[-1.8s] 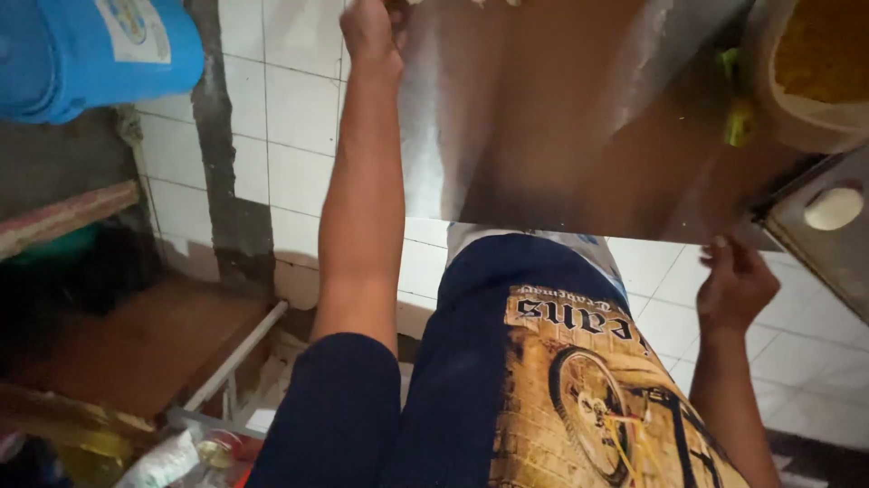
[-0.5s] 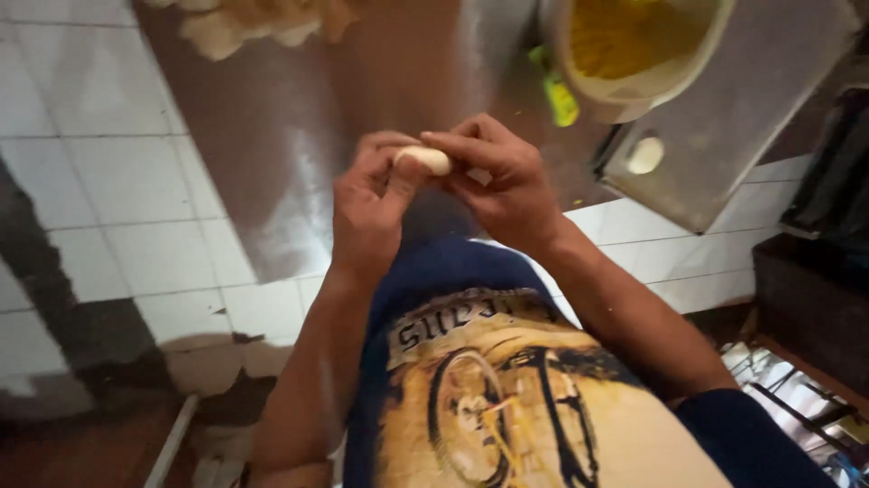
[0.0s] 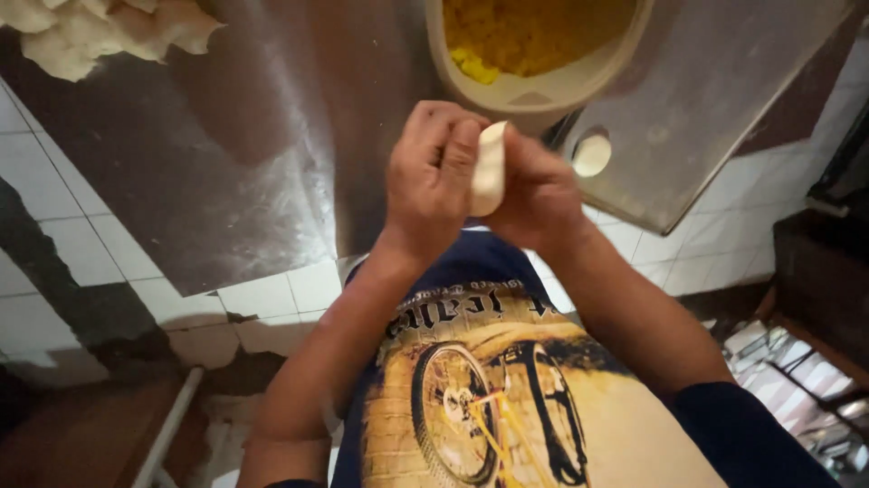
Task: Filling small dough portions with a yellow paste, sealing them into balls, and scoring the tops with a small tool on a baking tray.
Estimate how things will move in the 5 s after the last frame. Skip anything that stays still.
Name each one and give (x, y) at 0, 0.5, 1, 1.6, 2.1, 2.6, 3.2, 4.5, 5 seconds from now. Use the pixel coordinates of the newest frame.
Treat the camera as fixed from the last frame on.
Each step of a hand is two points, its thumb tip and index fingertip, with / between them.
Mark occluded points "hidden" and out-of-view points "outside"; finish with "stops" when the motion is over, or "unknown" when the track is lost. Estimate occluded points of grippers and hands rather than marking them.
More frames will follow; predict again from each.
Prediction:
small dough portion: (489, 169) hidden hidden (490, 145) (425, 169) (410, 149) (421, 147) (569, 192) (635, 64)
left hand: (464, 122)/(479, 123) (461, 121)/(431, 110) (452, 123)/(419, 88) (482, 192)/(482, 96) (407, 178)/(401, 144) (412, 167)/(407, 131) (412, 153)/(418, 134) (218, 97)/(195, 58) (392, 121)/(388, 112)
right hand: (504, 125)/(468, 125) (471, 49)/(494, 22) unknown

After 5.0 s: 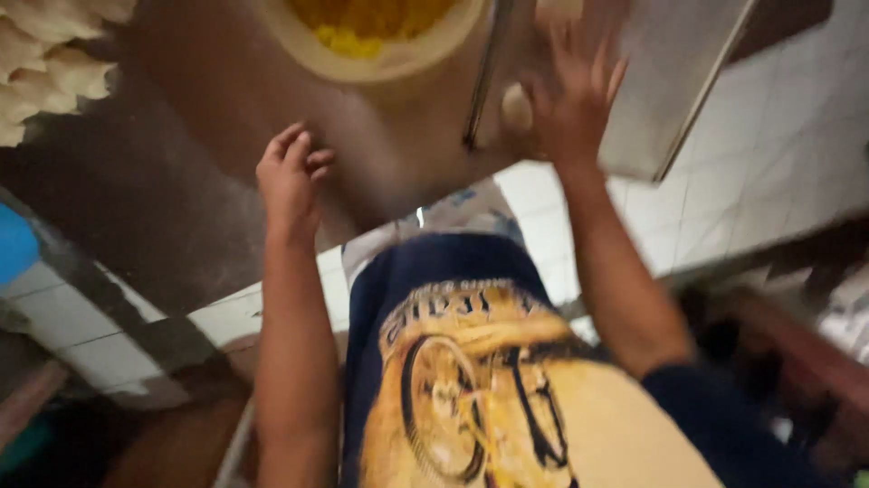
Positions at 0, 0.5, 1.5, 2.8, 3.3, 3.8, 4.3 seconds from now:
small dough portion: (558, 12) (569, 12) outside stops
small dough portion: hidden hidden (214, 177) hidden outside (324, 33) (269, 204)
left hand: (309, 132)/(308, 124) (266, 108)/(261, 99) (242, 193)/(189, 135) (335, 70)/(316, 78) (331, 67)/(315, 74) (342, 117)/(306, 35) (278, 221)/(244, 174)
right hand: (528, 72)/(564, 16) (532, 64)/(567, 6) (238, 201)/(231, 158) outside outside (353, 30)/(326, 3) (273, 201)/(261, 178)

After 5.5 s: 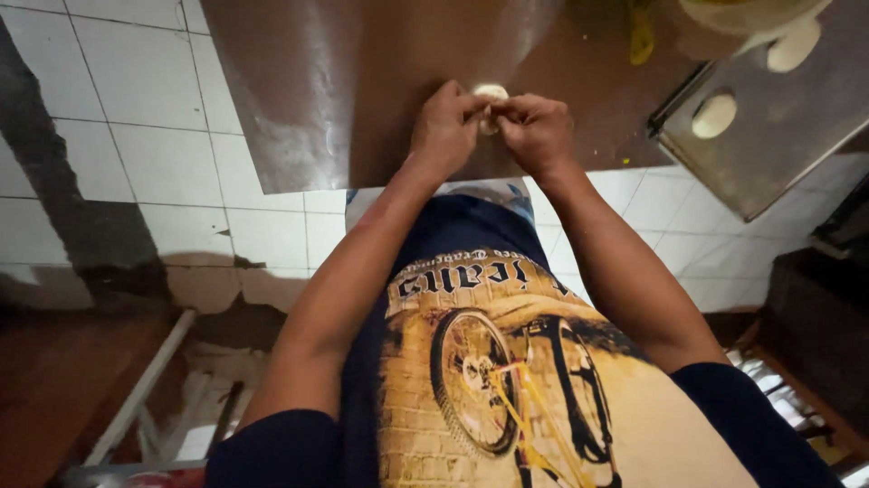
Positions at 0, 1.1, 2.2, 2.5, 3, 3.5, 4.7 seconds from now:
small dough portion: (489, 106) (696, 92) outside stops
small dough portion: hidden hidden hidden hidden outside (511, 22) hidden
left hand: (481, 112)/(492, 99) (507, 117)/(520, 96) (679, 156)/(733, 131) (614, 152)/(640, 134) (382, 137)/(385, 114) (522, 40)/outside outside
right hand: (501, 114)/(491, 104) (686, 101)/(695, 79) outside outside outside (509, 59)/(519, 11) outside

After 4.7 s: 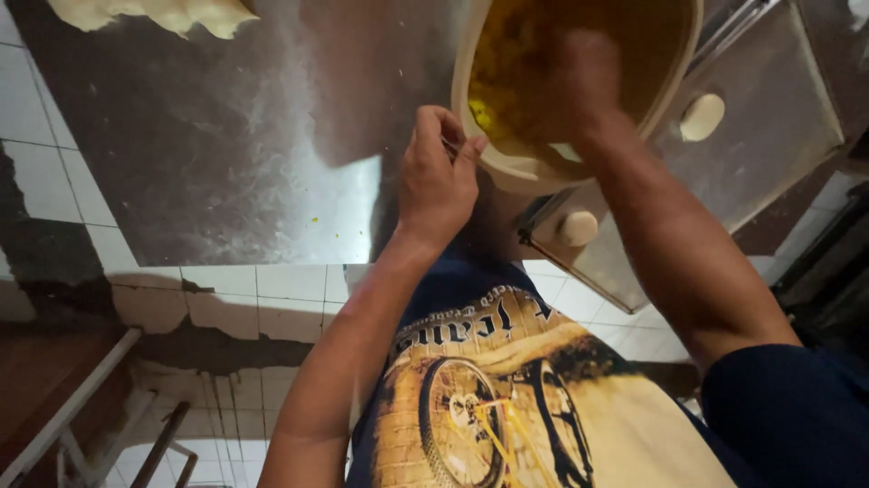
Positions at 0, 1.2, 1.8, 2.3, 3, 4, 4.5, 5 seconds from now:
small dough portion: hidden (452, 189) (411, 166) (419, 167) (777, 72) stops
left hand: (480, 140)/(457, 138) (397, 232)/(406, 199) (375, 195)/(382, 164) (379, 186)/(388, 175) (240, 206)/(224, 182) (567, 273)/(595, 250) (566, 256)/(602, 235) (587, 262)/(628, 256)
right hand: (508, 77)/(539, 62) (418, 230)/(409, 195) (378, 190)/(374, 187) (390, 194)/(384, 185) (365, 144)/(373, 131) outside (737, 105)/(807, 81) (784, 87)/(805, 65)

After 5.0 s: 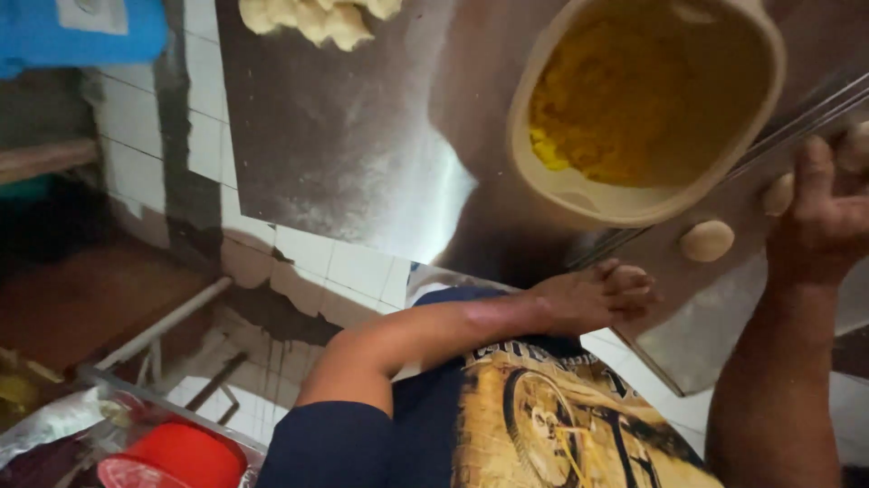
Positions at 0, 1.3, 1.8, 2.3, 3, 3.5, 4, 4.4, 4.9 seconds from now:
small dough portion: hidden (414, 109) (550, 181) (562, 146) (575, 109) (610, 107) (470, 202) (393, 210) (389, 191)
left hand: (598, 309)/(644, 313) (416, 110)/(416, 121) (509, 141)/(519, 144) (511, 143)/(502, 153) (511, 149)/(505, 141) (503, 150)/(495, 108) (461, 234)/(485, 164) (384, 207)/(397, 179) (395, 195)/(403, 184)
right hand: (813, 141)/(842, 119) (421, 133)/(448, 78) (586, 141)/(551, 161) (543, 139)/(563, 124) (568, 123)/(579, 131) (616, 103)/(618, 104) (482, 202)/(482, 181) (408, 206)/(406, 186) (394, 192)/(400, 180)

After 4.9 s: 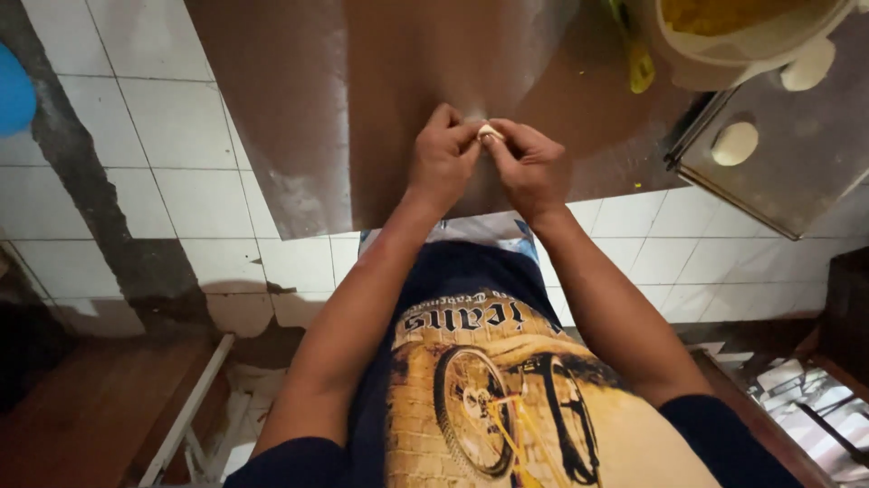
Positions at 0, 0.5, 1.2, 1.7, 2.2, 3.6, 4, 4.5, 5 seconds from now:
small dough portion: (487, 133) (479, 135) (463, 139) (479, 153) (793, 153) (854, 101) stops
small dough portion: hidden hidden hidden hidden outside (829, 80) outside outside (802, 41)
left hand: (482, 139)/(491, 121) (477, 146)/(478, 137) (362, 115)/(357, 91) outside outside (862, 9)/(824, 13) (670, 5)/outside (673, 7)/outside (775, 92)/(815, 28)
right hand: (490, 133)/(492, 116) (492, 150)/(485, 140) (446, 76)/(470, 27) (472, 163)/(496, 150) (807, 164)/(837, 138) (853, 40)/(816, 42) outside outside (838, 50)/(807, 13)

